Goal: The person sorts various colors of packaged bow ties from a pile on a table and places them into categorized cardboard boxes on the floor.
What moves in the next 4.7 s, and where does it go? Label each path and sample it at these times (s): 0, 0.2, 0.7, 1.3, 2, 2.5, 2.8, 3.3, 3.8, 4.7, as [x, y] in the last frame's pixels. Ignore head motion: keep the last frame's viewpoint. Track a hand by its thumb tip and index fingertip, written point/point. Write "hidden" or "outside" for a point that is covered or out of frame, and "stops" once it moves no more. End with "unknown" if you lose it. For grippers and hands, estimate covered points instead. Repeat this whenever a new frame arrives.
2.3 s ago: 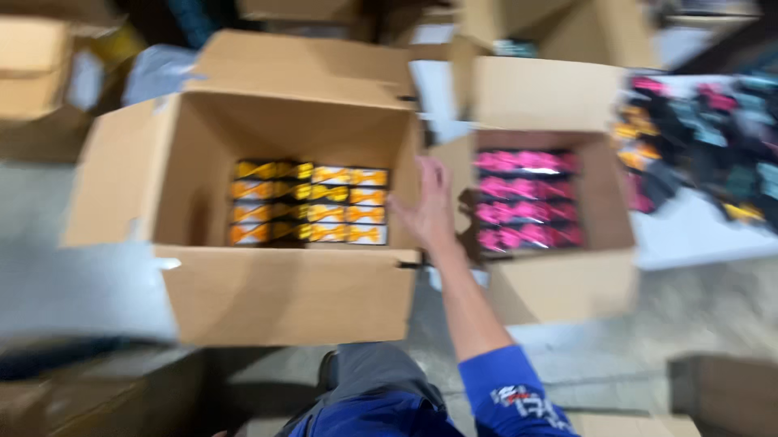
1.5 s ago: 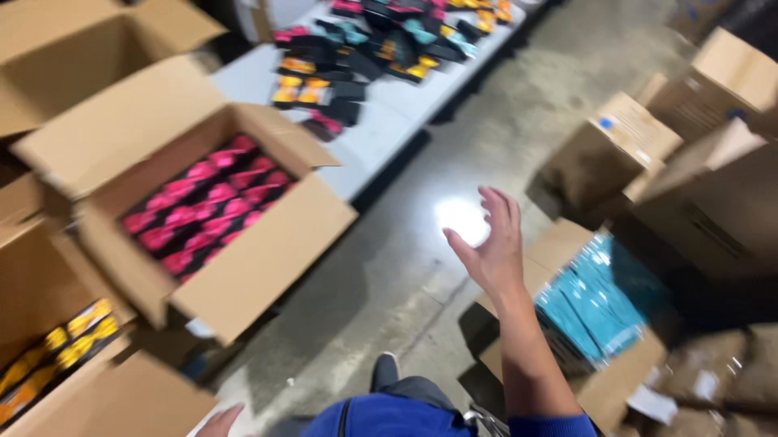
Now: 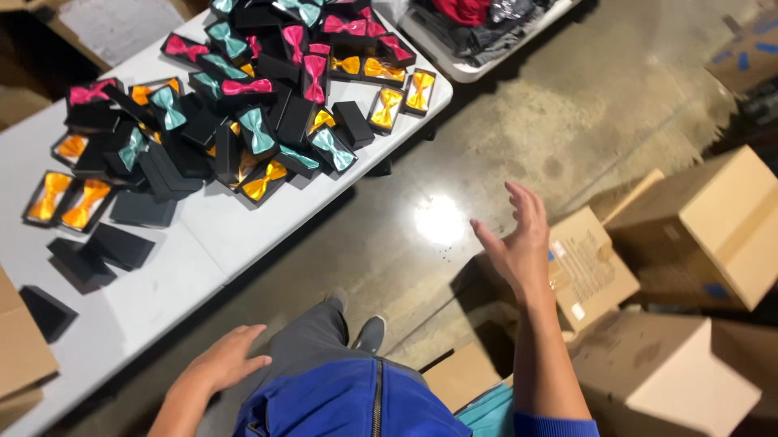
boxed orange bow tie with white backing: [387, 108] [387, 108] [387, 108] [387, 108] [383, 112] [388, 63] [374, 35] [291, 132] [101, 276] outside
left hand: [268, 360]/[263, 326] [282, 328]/[272, 302] [313, 271]/[295, 257] [423, 293]/[388, 297] [485, 318]/[450, 323] [465, 299]/[434, 307] [451, 309]/[421, 317] [430, 393]/[401, 407] [404, 431]/outside outside
right hand: [476, 223]/[506, 185] [474, 157]/[493, 120] [439, 86]/[438, 51] [409, 101]/[390, 79] [398, 113]/[372, 96] [406, 73]/[386, 44] [396, 48]/[373, 8] [325, 145]/[284, 102] [151, 267]/[78, 244] outside

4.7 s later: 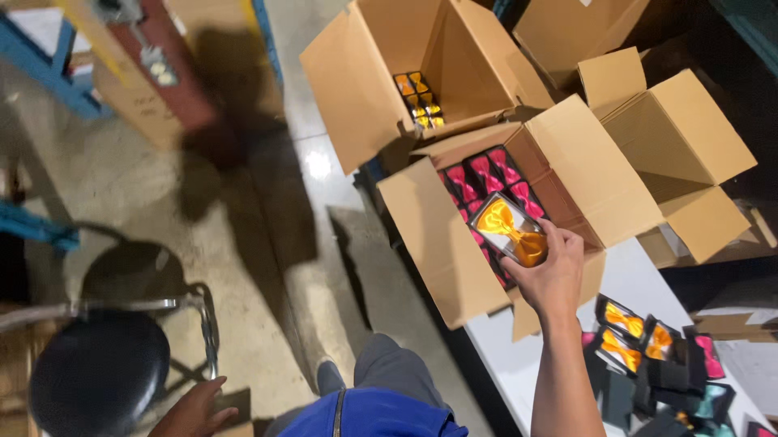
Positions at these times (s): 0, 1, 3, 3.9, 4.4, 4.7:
boxed orange bow tie with white backing: [511, 231] [451, 28] [438, 114] outside hidden hidden
left hand: [238, 409]/[227, 376] [213, 129]/[220, 117] unknown
right hand: [508, 261]/[542, 221] [442, 48]/[472, 33] [435, 123]/[460, 126] [409, 49]/[439, 48] [318, 195]/[335, 232] [338, 273]/[359, 326]

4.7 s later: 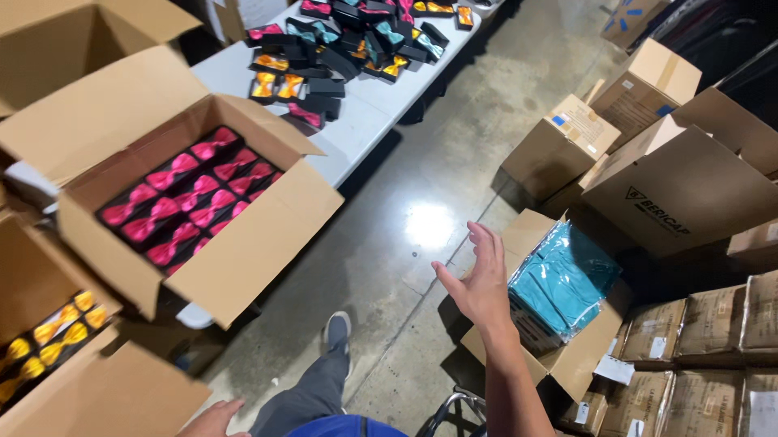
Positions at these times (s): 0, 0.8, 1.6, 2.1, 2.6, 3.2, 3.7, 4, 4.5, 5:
boxed orange bow tie with white backing: [464, 17] [464, 17] [464, 17] [464, 17] [464, 17] [466, 20] [463, 27] [465, 7] outside [452, 8]
left hand: [253, 433]/[244, 396] [389, 206]/[382, 191] [452, 93]/[437, 91] [476, 55]/[457, 59] [494, 86]/[474, 88] [556, 85]/[537, 96] [584, 80]/[566, 93] [575, 70]/[561, 86] [560, 111]/[547, 127] [546, 160]/[536, 179]
right hand: [438, 264]/[468, 224] [555, 133]/[579, 113] [549, 3]/outside outside outside [483, 11]/[466, 2] [478, 17]/[461, 11] outside outside outside

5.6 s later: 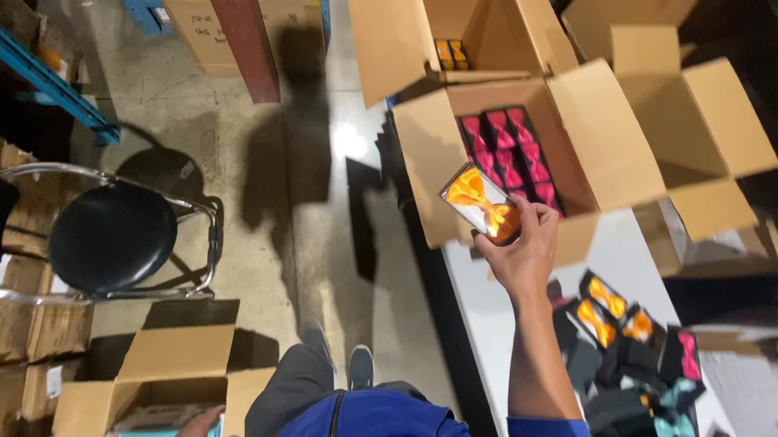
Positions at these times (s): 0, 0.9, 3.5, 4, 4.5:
boxed orange bow tie with white backing: [483, 203] [482, 6] outside hidden hidden
left hand: [238, 433]/[227, 400] [209, 133]/[214, 116] unknown
right hand: [484, 241]/[512, 199] [469, 13]/[502, 2] outside outside [356, 139]/[375, 165]

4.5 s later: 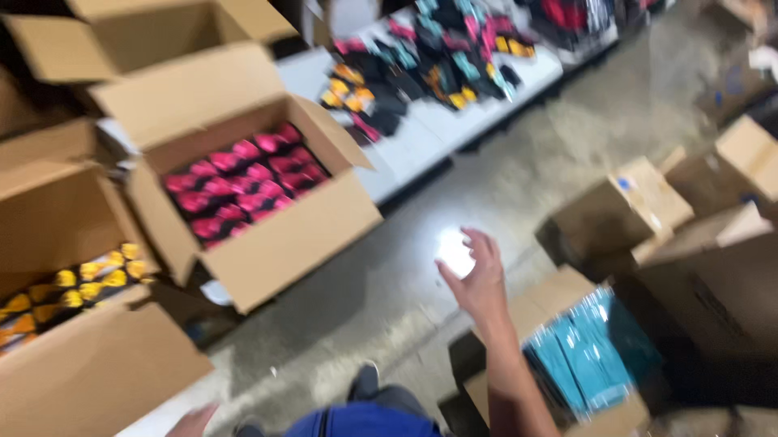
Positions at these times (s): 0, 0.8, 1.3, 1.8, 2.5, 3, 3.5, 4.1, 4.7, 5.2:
orange bow tie in black box: [520, 47] [520, 47] [520, 47] [520, 47] [520, 47] [520, 47] [520, 47] [512, 45] [513, 44] [525, 9]
left hand: outside/[225, 406] [424, 238]/[415, 219] [504, 172]/[490, 161] [514, 132]/[495, 128] [516, 133]/[492, 132] [538, 119]/[513, 125] [540, 98]/[515, 104] [550, 100]/[529, 106] [556, 106]/[531, 114] [557, 117]/[532, 121]
right hand: [436, 265]/[459, 232] [614, 157]/[633, 139] [653, 93]/[664, 79] [626, 37]/[631, 22] outside [542, 9]/outside [549, 29]/[545, 20] [522, 45]/[515, 34] [520, 47]/[517, 33] [535, 12]/outside

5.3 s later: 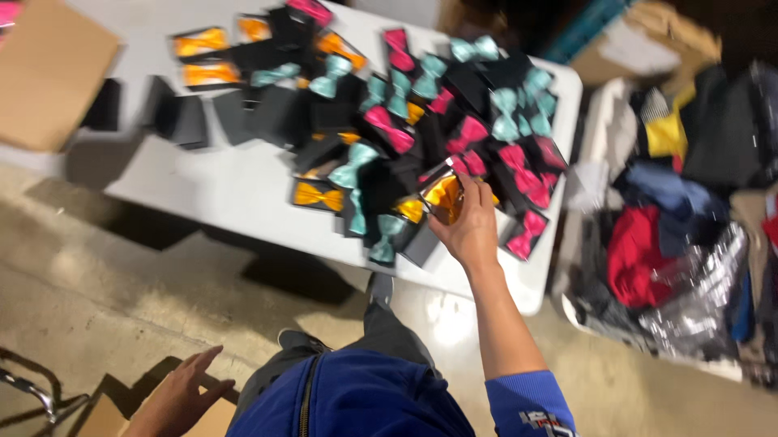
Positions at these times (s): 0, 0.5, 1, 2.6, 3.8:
orange bow tie in black box: [446, 197] [153, 202] outside outside outside
left hand: [231, 383]/[220, 347] outside outside outside unknown
right hand: [433, 217]/[459, 173] [147, 240]/[130, 173] outside outside outside

